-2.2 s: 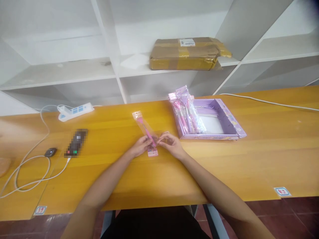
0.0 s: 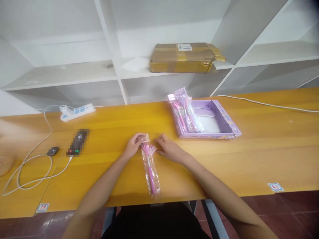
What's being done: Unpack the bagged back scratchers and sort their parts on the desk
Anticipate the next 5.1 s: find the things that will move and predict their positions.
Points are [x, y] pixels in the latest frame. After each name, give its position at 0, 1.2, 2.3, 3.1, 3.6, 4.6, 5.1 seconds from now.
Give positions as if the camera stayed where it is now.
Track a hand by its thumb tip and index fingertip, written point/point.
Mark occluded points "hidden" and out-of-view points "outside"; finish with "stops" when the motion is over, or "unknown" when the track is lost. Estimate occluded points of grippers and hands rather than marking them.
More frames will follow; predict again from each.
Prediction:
bagged pink back scratcher: [150, 167] [149, 170] [150, 170] [150, 168] [152, 172] [156, 164] [174, 133]
small pink label card: [153, 150] [144, 141] [145, 138] [146, 139] hidden hidden hidden
right hand: [158, 151]/[153, 142] [147, 137]/[150, 138] [150, 136]/[148, 137] [151, 136]/[149, 137] [148, 140]/[151, 141] [151, 153]/[152, 151] [175, 136]/[178, 139]

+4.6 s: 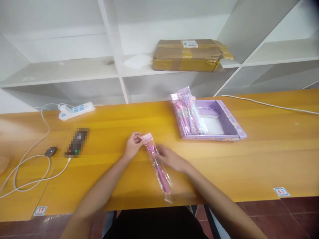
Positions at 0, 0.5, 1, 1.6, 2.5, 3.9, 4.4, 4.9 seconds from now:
bagged pink back scratcher: [158, 166] [177, 135] [195, 112] [190, 112] stops
left hand: [146, 140]/[142, 135] [141, 136]/[141, 135] [139, 144]/[139, 140] [80, 160]/[74, 152] [79, 160]/[74, 151] [80, 160]/[67, 150] [80, 160]/[65, 151] [73, 139]/[75, 141]
right hand: [152, 155]/[154, 152] [179, 138]/[182, 141] [193, 123]/[192, 118] [180, 142]/[176, 145] unknown

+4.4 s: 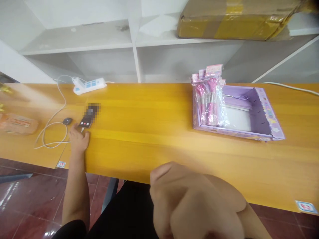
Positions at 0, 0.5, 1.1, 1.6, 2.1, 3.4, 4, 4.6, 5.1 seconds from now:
left hand: [90, 132]/[78, 123] [84, 113]/[86, 115] [88, 112]/[87, 115] [87, 111]/[87, 114] [89, 111]/[88, 115] [98, 111]/[90, 109] [100, 111]/[93, 111] [99, 111]/[93, 111] [100, 114]/[94, 112]

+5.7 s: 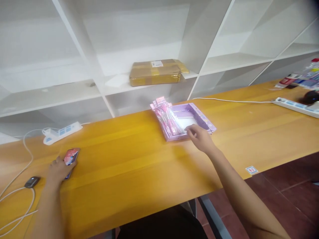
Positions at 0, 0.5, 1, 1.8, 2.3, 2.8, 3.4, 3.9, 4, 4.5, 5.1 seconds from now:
bunch of bagged back scratchers: [166, 118] [165, 116] [164, 115] [164, 115] [165, 114] [175, 114] [156, 127] [137, 140] [136, 139] [135, 144] [136, 144]
bagged purple back scratcher: hidden hidden hidden hidden hidden hidden [171, 123] [171, 123] [171, 123] [166, 120] [158, 113]
left hand: [78, 162]/[72, 159] [133, 151]/[136, 142] [140, 147]/[141, 139] [140, 148]/[141, 140] [140, 149]/[142, 140] [139, 149]/[142, 141] [142, 145]/[142, 140] [143, 149]/[143, 147] [140, 148]/[142, 147] [134, 143]/[139, 146] [136, 143]/[141, 145]
right hand: [188, 130]/[186, 132] [163, 128]/[174, 116] [166, 130]/[176, 115] [169, 129]/[177, 116] [169, 129]/[176, 118] [178, 124]/[180, 120] unknown

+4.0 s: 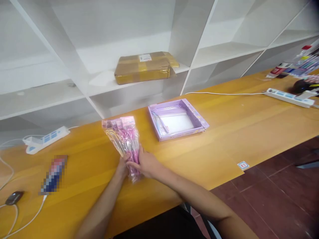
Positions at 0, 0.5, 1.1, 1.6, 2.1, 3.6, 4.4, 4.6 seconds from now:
bunch of bagged back scratchers: [125, 144] [125, 149] [127, 148] [127, 145] [109, 149] [79, 159] stops
bagged purple back scratcher: [161, 123] [158, 120] [147, 114] [135, 137] [116, 140] [110, 146] stops
left hand: [130, 153]/[132, 150] [123, 148]/[130, 150] [126, 147]/[132, 148] [125, 143]/[129, 146] [103, 147]/[105, 147] [51, 177]/[43, 172] [50, 168]/[38, 170] [57, 163]/[49, 161]
right hand: [128, 162]/[135, 148] [158, 126]/[162, 121] [147, 128]/[146, 112] [131, 145]/[132, 131] [115, 149]/[114, 134] [125, 164]/[121, 161] [126, 162]/[121, 162] [126, 162]/[121, 163]

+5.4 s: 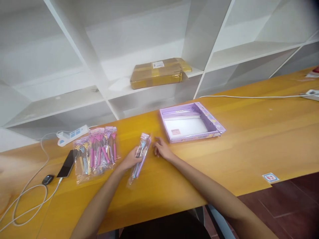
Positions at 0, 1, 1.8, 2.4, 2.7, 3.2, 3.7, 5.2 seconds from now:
bagged purple back scratcher: [143, 159] [157, 175] [154, 185] [142, 183] [144, 181] stops
bagged blue back scratcher: [138, 158] [148, 177] [137, 147] [123, 148] stops
left hand: [143, 159]/[143, 150] [147, 150]/[150, 146] [153, 153]/[152, 156] [150, 151]/[151, 152] stops
right hand: [154, 143]/[152, 139] [153, 145]/[154, 141] [156, 143]/[152, 148] [150, 153]/[151, 147] [153, 149]/[153, 143] [152, 148]/[153, 149] [155, 141]/[158, 145] [153, 149]/[154, 149]

